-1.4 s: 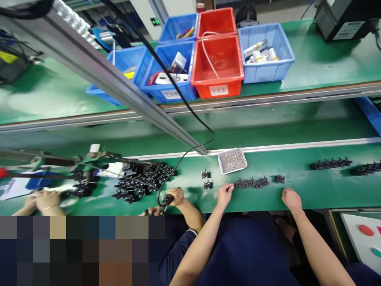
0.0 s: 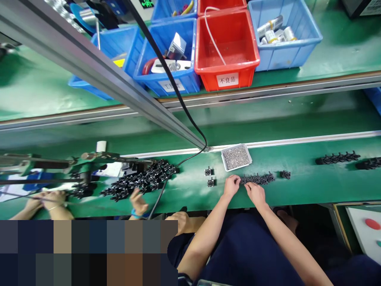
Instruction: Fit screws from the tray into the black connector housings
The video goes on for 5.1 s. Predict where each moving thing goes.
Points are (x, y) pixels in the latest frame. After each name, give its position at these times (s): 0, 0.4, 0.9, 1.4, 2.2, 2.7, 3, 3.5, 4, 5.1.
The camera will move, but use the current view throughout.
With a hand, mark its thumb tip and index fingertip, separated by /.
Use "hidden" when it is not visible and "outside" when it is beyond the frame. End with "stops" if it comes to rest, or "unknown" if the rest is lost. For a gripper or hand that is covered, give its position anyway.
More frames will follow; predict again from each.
black connector housing: (243, 180) (243, 181) (241, 182) (241, 183) (240, 183) (240, 182) (240, 182) (240, 182) (240, 182) (234, 183)
left hand: (240, 179)/(241, 180) (240, 179)/(241, 179) (237, 182)/(238, 182) (238, 181)/(239, 180) (240, 180)/(239, 178) (235, 164)/(235, 165) (233, 162)/(234, 162) (233, 162)/(234, 163) (232, 178)/(234, 178) (237, 187)/(234, 181)
right hand: (247, 185)/(247, 187) (245, 186)/(247, 185) (243, 188)/(245, 186) (244, 188)/(245, 189) (244, 187)/(242, 188) (244, 176)/(245, 179) (240, 161)/(241, 160) (244, 164)/(240, 161) (246, 180)/(243, 180) (241, 188)/(240, 184)

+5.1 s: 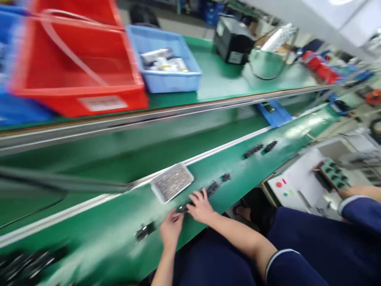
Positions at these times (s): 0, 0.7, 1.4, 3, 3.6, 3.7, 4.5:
black connector housing: (181, 210) (186, 207) (185, 208) (143, 230) stops
right hand: (190, 212)/(188, 207) (192, 209)/(190, 204) (192, 208)/(190, 204) (182, 182)/(181, 182) (205, 196)/(205, 197) (205, 200)/(205, 200) (202, 199)/(204, 199)

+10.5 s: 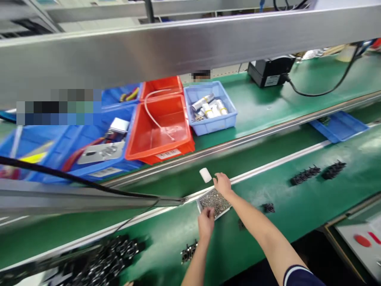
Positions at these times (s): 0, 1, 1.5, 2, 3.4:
small white cylinder: (205, 175) (324, 126) (373, 106) (373, 106) hidden

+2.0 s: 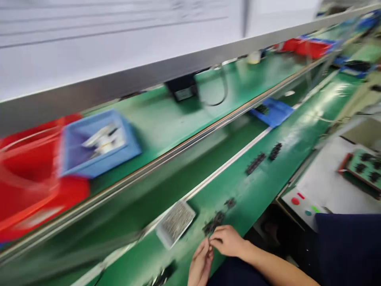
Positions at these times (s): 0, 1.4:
left hand: (210, 238)/(211, 240) (199, 232)/(203, 229)
right hand: (211, 247)/(207, 252) (209, 223)/(209, 224)

